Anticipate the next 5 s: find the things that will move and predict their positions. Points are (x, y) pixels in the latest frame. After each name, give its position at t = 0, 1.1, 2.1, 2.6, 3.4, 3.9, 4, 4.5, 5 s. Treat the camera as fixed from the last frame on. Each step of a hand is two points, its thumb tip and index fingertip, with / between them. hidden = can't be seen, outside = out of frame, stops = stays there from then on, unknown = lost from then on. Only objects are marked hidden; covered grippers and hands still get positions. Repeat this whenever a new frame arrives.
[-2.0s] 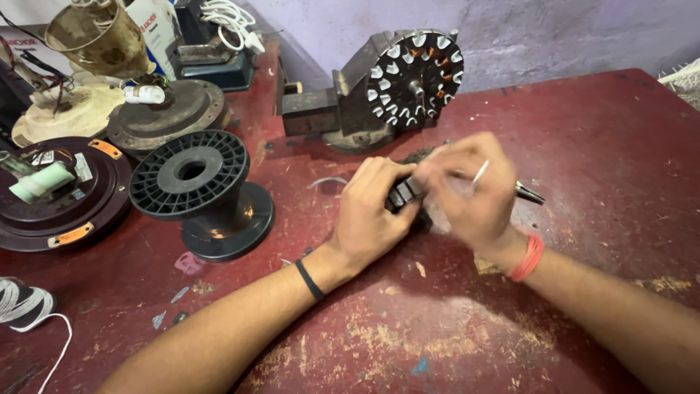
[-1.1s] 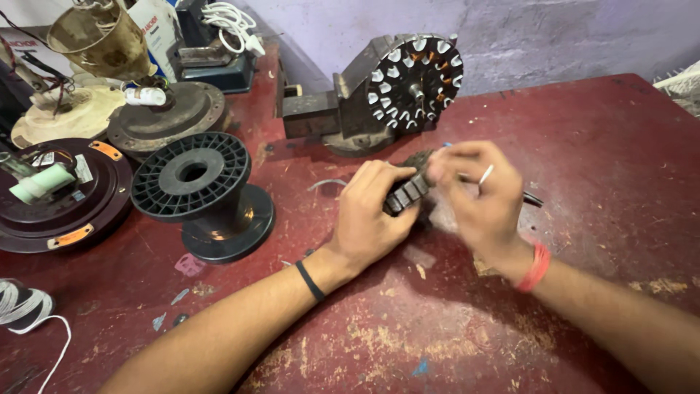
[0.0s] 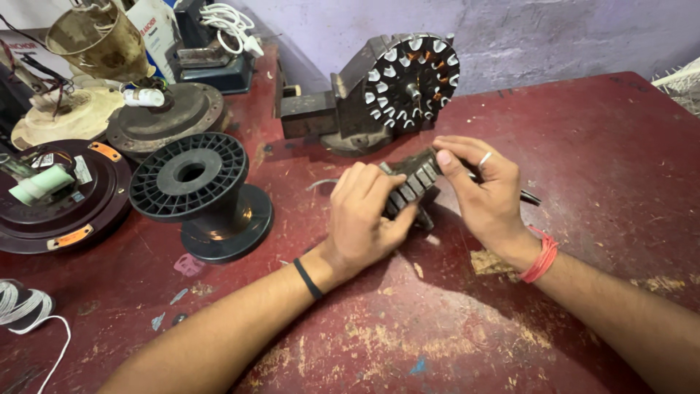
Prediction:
brown sandpaper strip: hidden (435, 161) (434, 157) hidden hidden (431, 186) (440, 185) (452, 181) (460, 170)
left hand: (409, 204)/(400, 179) (417, 203)/(407, 175) (414, 204)/(404, 178) (417, 199)/(403, 178) (417, 206)/(407, 172) (417, 201)/(400, 172) (418, 207)/(399, 178) (420, 234)/(401, 195) (425, 232)/(407, 192)
right hand: (443, 156)/(437, 145) (419, 179)/(428, 171) (416, 185)/(424, 181) (436, 153)/(438, 158) (419, 169)/(430, 166) (425, 169)/(436, 162) (430, 175)/(439, 165) (440, 208)/(450, 193) (441, 211)/(454, 195)

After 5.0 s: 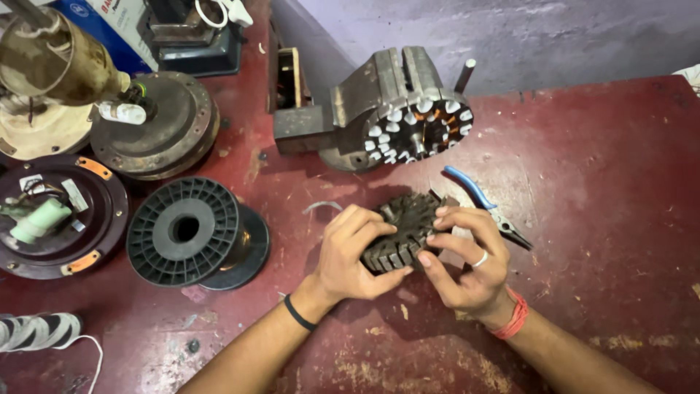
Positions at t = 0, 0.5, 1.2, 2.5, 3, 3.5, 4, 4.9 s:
dark slotted metal stator core: (401, 232) (388, 199) stops
brown sandpaper strip: (440, 214) (418, 191) (412, 200) (412, 195) hidden hidden hidden hidden
left hand: (405, 269)/(389, 232) (402, 217)/(383, 189) (397, 224)/(383, 193) (399, 219)/(387, 187) (400, 221)/(384, 191) (398, 220)/(384, 190) stops
right hand: (421, 251)/(432, 239) (410, 197)/(423, 174) (415, 207)/(419, 193) (415, 198)/(418, 182) (420, 192)/(422, 186) (418, 189)/(422, 179) (419, 178)/(425, 174) (414, 184)/(418, 181)

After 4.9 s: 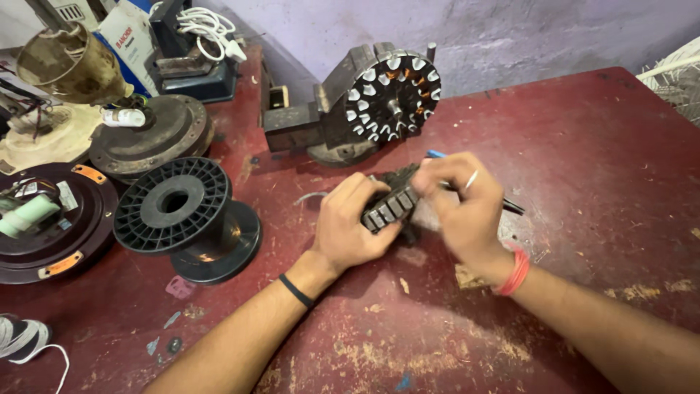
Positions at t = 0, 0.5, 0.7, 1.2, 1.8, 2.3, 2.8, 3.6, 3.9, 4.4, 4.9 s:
right hand: (413, 183)/(417, 180) (407, 192)/(414, 191) (423, 167)/(428, 173) (413, 175)/(421, 174) (405, 196)/(418, 193) (422, 173)/(427, 179) (420, 176)/(427, 180) (413, 180)/(420, 184) (414, 181)/(421, 185) (419, 170)/(426, 180) (401, 190)/(414, 188)

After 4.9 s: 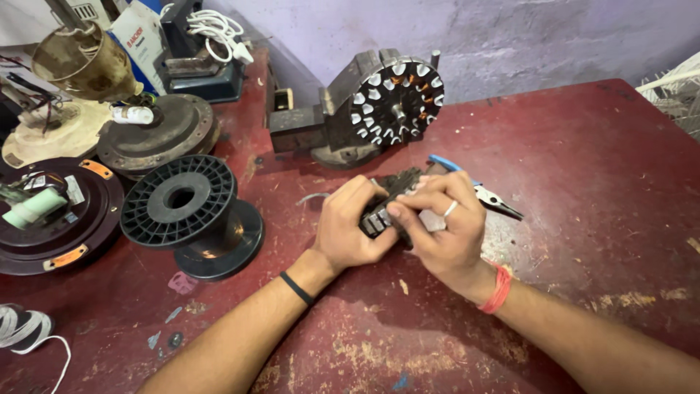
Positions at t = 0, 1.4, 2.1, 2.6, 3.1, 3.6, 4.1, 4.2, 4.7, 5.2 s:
brown sandpaper strip: (428, 178) hidden (411, 195) (401, 304) stops
blue-handled needle-nose pliers: (486, 196) (486, 196) (486, 196) (473, 186) (485, 193) (449, 188) (421, 196) (422, 197) (434, 209) (422, 241)
left hand: (396, 221)/(383, 197) (397, 220)/(381, 197) (398, 222)/(383, 198) (399, 222)/(400, 188) (393, 226)/(390, 190) stops
right hand: (402, 193)/(415, 192) (411, 174)/(426, 170) (415, 179)/(432, 171) (447, 200)/(461, 181) (467, 169)/(480, 177) (481, 159)/(479, 162) (439, 208)/(462, 186) (435, 212)/(460, 191) (442, 216)/(468, 219) (441, 220)/(471, 251)

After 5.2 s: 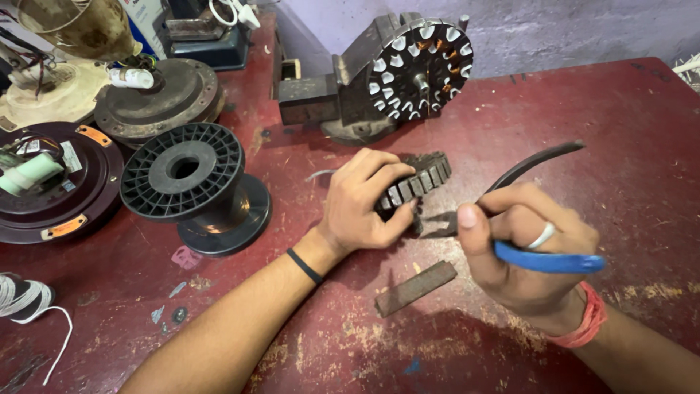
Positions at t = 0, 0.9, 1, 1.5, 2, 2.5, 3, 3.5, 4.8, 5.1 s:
blue-handled needle-nose pliers: (459, 222) (462, 199) (461, 201) (475, 183) (461, 190) (451, 200) (444, 210) (456, 203) (552, 139) (530, 129)
left hand: (411, 202)/(406, 172) (409, 206)/(406, 173) (408, 204)/(405, 173) (412, 200)/(407, 172) (411, 202)/(407, 171) (410, 203)/(408, 173) (412, 203)/(407, 172) (412, 203)/(407, 174) (425, 197)/(413, 171) (421, 198)/(413, 170)
right hand: (469, 203)/(499, 237) (485, 197)/(499, 224) (482, 206)/(496, 242) (497, 188)/(510, 199) (444, 206)/(455, 212) (421, 230)/(442, 248) (406, 262)/(426, 270) (427, 235)/(449, 259) (537, 120)/(548, 105) (544, 132)/(526, 141)

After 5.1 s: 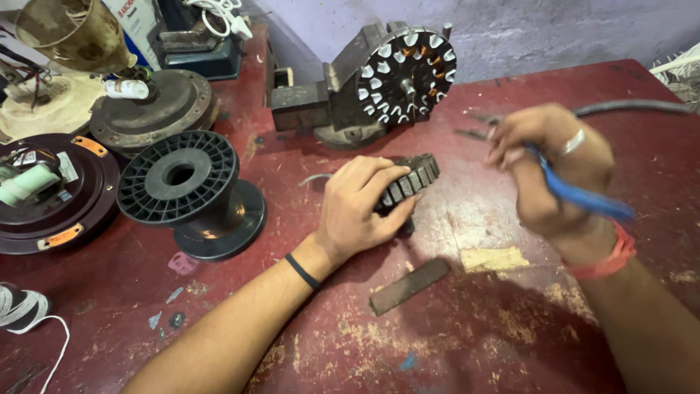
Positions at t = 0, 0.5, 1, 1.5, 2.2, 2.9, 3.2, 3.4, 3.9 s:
brown sandpaper strip: (409, 286) (409, 286) (409, 286) (409, 286) (409, 286) (409, 286) (409, 286) (403, 289) (431, 294)
blue-handled needle-nose pliers: (504, 129) (436, 172) (435, 187) (433, 187) (460, 192) (523, 172) (509, 174) stops
right hand: (524, 132)/(508, 141) (478, 192)/(472, 202) (474, 205)/(466, 216) (464, 211)/(456, 222) (500, 192)/(481, 211) (504, 153)/(522, 145) (474, 173)/(475, 167) (412, 296)/(408, 275) (473, 187)/(485, 188)

